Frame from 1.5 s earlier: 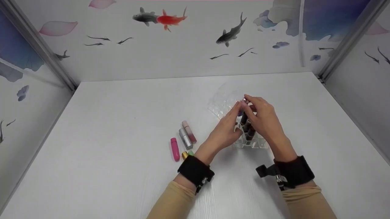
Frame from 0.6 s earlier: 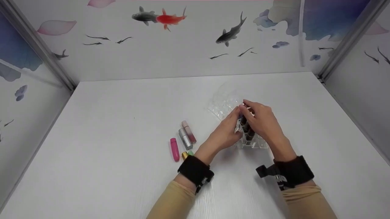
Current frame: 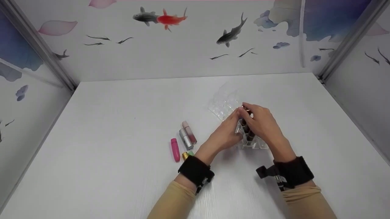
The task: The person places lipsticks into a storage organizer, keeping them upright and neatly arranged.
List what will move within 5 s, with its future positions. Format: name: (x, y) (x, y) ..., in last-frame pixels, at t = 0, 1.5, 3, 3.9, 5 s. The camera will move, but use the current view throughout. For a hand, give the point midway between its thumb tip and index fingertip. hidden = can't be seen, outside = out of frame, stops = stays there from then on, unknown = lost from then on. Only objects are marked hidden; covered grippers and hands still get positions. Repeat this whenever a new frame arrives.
green lipstick: (191, 153) (191, 153) (191, 153) (200, 165) (212, 140)
gold lipstick: (186, 156) (186, 156) (186, 156) (190, 168) (196, 187)
left hand: (242, 122) (241, 120) (196, 153) (198, 154) (209, 134)
right hand: (244, 106) (243, 109) (208, 164) (210, 161) (218, 144)

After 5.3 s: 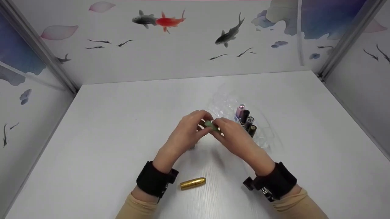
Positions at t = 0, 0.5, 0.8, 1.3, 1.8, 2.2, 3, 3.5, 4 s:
green lipstick: (212, 127) (224, 116) (233, 113) (236, 119) (236, 126) (237, 127) (241, 135) stops
gold lipstick: (193, 183) (193, 183) (197, 192) (196, 190) (200, 179) stops
left hand: (214, 126) (206, 176) (205, 183) (205, 182) (207, 166) (216, 154) (237, 142) stops
right hand: (214, 131) (226, 120) (232, 116) (236, 117) (238, 123) (238, 125) (242, 130) stops

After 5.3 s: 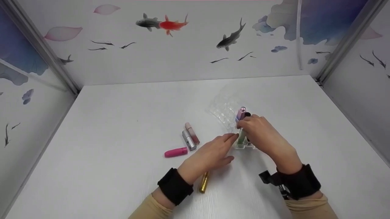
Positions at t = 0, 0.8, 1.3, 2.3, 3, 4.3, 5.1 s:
gold lipstick: (204, 181) (204, 181) (204, 181) (202, 165) (222, 126) (238, 127) (236, 130)
left hand: (238, 146) (221, 146) (205, 166) (205, 163) (225, 128) (237, 130) (237, 134)
right hand: (244, 129) (235, 133) (220, 157) (211, 156) (224, 128) (239, 123) (239, 123)

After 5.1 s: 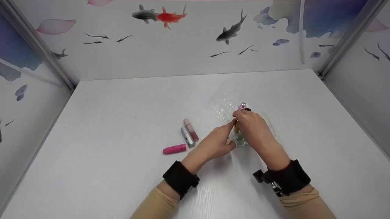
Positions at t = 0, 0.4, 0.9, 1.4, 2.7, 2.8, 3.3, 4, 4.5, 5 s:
left hand: (237, 131) (237, 132) (238, 133) (239, 134) (232, 130) (228, 129) (195, 138) (174, 145) (171, 151) (178, 150)
right hand: (239, 119) (238, 121) (239, 121) (240, 121) (239, 121) (237, 120) (216, 129) (188, 143) (189, 147) (188, 149)

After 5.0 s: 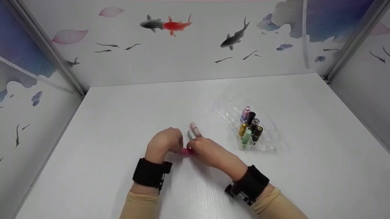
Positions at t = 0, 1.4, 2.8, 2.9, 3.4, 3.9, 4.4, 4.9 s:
hot pink lipstick: (186, 152) (220, 109) (241, 118) (240, 120) (239, 122) stops
left hand: (184, 153) (219, 105) (240, 121) (240, 121) (240, 125) (241, 126) (237, 123) (209, 123)
right hand: (194, 153) (221, 105) (244, 113) (244, 113) (243, 115) (244, 116) (243, 116) (225, 119)

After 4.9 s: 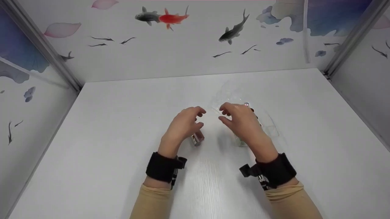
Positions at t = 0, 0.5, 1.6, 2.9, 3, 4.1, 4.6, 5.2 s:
silver lipstick: (196, 140) (196, 140) (193, 140) (219, 107) (223, 106) (235, 108) (234, 111) (234, 112)
left hand: (206, 120) (191, 128) (193, 137) (221, 102) (223, 101) (234, 111) (234, 114) (234, 115)
right hand: (223, 116) (202, 136) (201, 142) (223, 104) (226, 102) (238, 103) stops

